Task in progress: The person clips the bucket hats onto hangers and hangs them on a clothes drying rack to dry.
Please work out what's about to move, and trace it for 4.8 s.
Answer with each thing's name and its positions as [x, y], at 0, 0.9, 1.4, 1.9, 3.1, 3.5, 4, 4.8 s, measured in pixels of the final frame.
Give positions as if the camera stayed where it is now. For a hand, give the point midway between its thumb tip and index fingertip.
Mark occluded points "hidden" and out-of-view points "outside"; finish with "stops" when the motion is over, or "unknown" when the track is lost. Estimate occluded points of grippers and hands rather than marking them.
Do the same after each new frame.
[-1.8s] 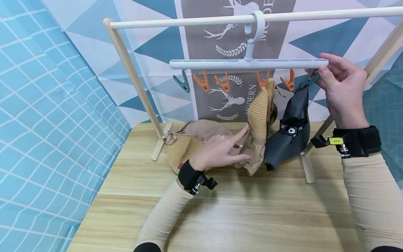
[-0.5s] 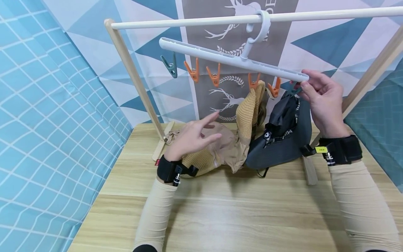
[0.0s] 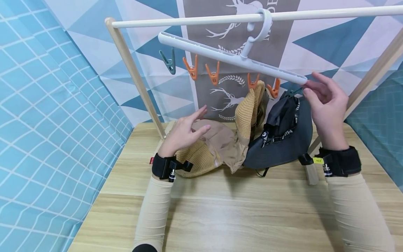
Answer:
black bucket hat: [282, 133] [299, 121] stops
left hand: [206, 115] [205, 115] [206, 116] [200, 114] [184, 127] [186, 132] stops
right hand: [308, 81] [266, 118] [235, 148] [242, 149] [247, 149] stops

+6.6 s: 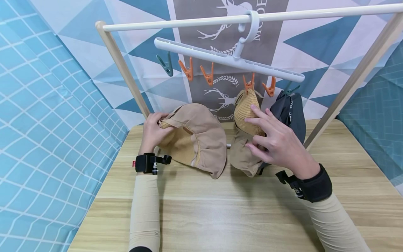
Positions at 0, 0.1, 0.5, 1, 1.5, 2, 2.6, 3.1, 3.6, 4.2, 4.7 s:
khaki bucket hat with woven crown: [246, 131] [245, 131] [246, 131] [246, 131] [244, 123] [248, 97] stops
beige bucket hat with woven crown and bow: [195, 139] [195, 138] [197, 137] [199, 137] [206, 143] [216, 145] [225, 146] [233, 150] [234, 146] [237, 137] [234, 138]
left hand: [168, 120] [169, 119] [170, 115] [167, 112] [174, 115] [187, 119] [197, 122] [209, 123] [208, 122] [188, 113] [191, 119]
right hand: [251, 144] [250, 144] [250, 144] [250, 144] [241, 141] [251, 129] [255, 124] [246, 137] [250, 135] [270, 127] [266, 129]

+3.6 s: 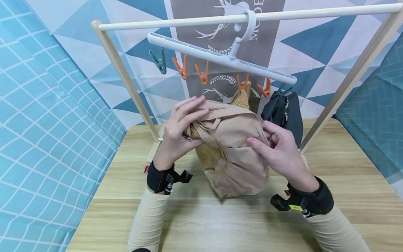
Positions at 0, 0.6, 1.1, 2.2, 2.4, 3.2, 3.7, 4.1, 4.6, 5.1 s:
beige bucket hat with woven crown and bow: [230, 147] [233, 137] [229, 138] [232, 148] [231, 147] [235, 144] [233, 143] [231, 143] [227, 144] [223, 149]
left hand: [205, 122] [185, 113] [188, 120] [199, 125] [200, 125] [197, 120] [196, 124] [194, 122] [191, 122] [197, 126]
right hand: [247, 135] [266, 127] [262, 129] [250, 138] [252, 141] [267, 129] [262, 124] [260, 127] [265, 129] [248, 143]

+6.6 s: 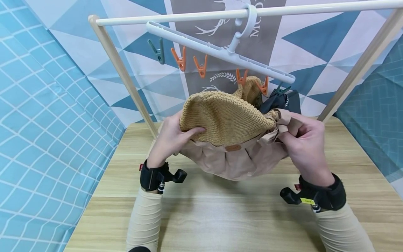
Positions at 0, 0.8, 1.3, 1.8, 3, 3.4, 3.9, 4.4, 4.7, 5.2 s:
beige bucket hat with woven crown and bow: [230, 137] [229, 137] [229, 141] [231, 141] [234, 135] [232, 137] [232, 140] [205, 129] [190, 124] [171, 118]
left hand: [198, 122] [194, 119] [197, 125] [199, 123] [194, 122] [185, 123] [181, 118] [146, 111] [130, 108] [114, 107]
right hand: [284, 133] [269, 121] unknown

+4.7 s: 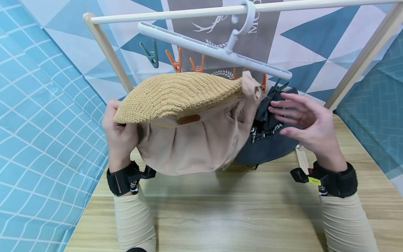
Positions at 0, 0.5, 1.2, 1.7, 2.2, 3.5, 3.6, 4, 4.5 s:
khaki bucket hat with woven crown: [246, 88] [246, 88] [246, 88] [246, 88] [246, 88] [246, 88] [246, 88] [232, 124] [229, 126]
beige bucket hat with woven crown and bow: [188, 122] [169, 117] [172, 119] [177, 119] [183, 116] [188, 116] stops
left hand: [127, 108] [111, 106] [126, 107] [138, 107] [148, 106] [157, 106] [158, 106] stops

